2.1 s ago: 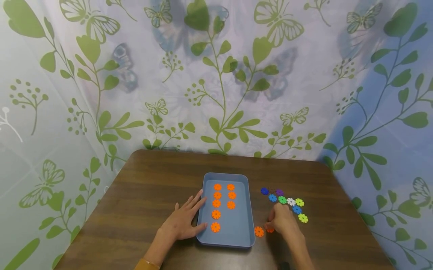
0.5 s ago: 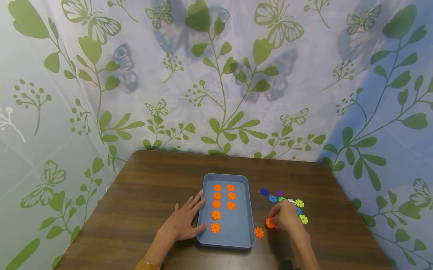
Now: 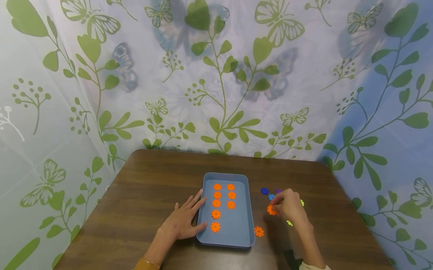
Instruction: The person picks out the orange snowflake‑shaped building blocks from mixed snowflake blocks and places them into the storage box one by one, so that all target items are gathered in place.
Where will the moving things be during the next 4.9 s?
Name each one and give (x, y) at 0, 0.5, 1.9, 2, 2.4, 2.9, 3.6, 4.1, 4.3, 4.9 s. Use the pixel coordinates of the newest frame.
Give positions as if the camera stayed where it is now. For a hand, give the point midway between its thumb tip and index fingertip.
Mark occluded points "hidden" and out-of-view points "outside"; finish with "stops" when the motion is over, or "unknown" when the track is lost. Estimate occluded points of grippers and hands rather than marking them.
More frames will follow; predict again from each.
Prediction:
orange snowflake block: (273, 210) (272, 199) (260, 179) (258, 178) (249, 177) (238, 183) (229, 197) (227, 205) (227, 207) (229, 212)
right hand: (277, 208) (276, 197) (263, 176) (261, 175) (251, 175) (240, 182) (232, 196) (230, 203) (231, 206) (233, 210)

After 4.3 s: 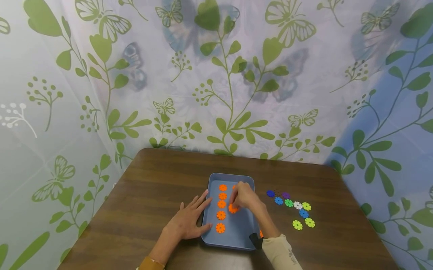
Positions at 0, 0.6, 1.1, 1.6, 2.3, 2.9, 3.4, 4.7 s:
right hand: (236, 207) (239, 211) (242, 208) (243, 208) (240, 198) (238, 182) (248, 172) (280, 185)

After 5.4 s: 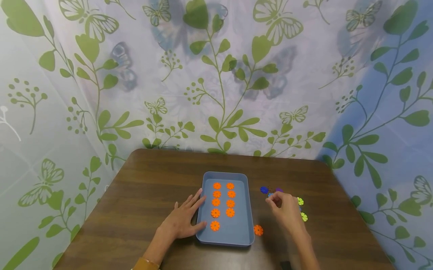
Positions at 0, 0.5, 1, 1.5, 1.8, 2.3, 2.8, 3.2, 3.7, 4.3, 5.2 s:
orange snowflake block: (258, 230) (258, 230) (258, 231) (258, 230) (259, 229) (262, 229) (267, 219) (270, 212) (270, 203) (261, 195) (237, 198)
right hand: (271, 203) (267, 217) (262, 227) (262, 232) (263, 232) (268, 228) (273, 219) (276, 212) (275, 203) (266, 195) (240, 197)

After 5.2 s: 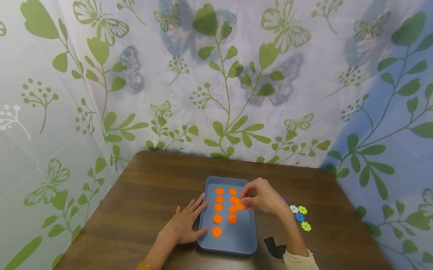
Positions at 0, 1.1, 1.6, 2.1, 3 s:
orange snowflake block: (242, 204) (229, 223) (233, 229) stops
right hand: (244, 203) (231, 220) (236, 226) (236, 223) (234, 220)

